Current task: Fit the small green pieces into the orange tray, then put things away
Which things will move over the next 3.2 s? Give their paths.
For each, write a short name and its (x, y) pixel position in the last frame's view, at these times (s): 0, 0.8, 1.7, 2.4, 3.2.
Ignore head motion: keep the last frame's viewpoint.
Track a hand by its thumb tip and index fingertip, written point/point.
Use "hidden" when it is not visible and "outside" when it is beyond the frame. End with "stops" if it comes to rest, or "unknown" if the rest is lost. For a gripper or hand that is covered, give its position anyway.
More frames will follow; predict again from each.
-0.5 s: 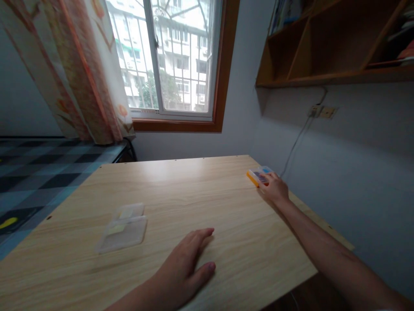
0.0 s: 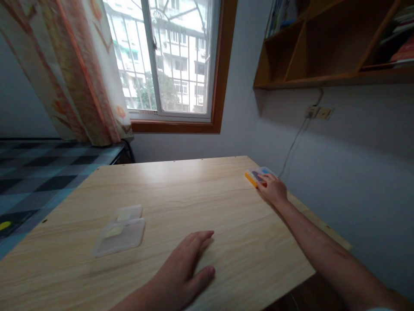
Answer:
larger clear plastic box: (120, 238) (120, 238) (120, 238) (128, 249) (236, 192)
left hand: (208, 268)/(212, 235) (206, 264)/(212, 236) (97, 245)/(103, 239) (119, 257)/(98, 267) (134, 203)/(130, 202)
right hand: (259, 182)/(258, 176) (273, 178)/(269, 173) (243, 197)/(237, 189) (144, 271)/(137, 241) (242, 202)/(242, 189)

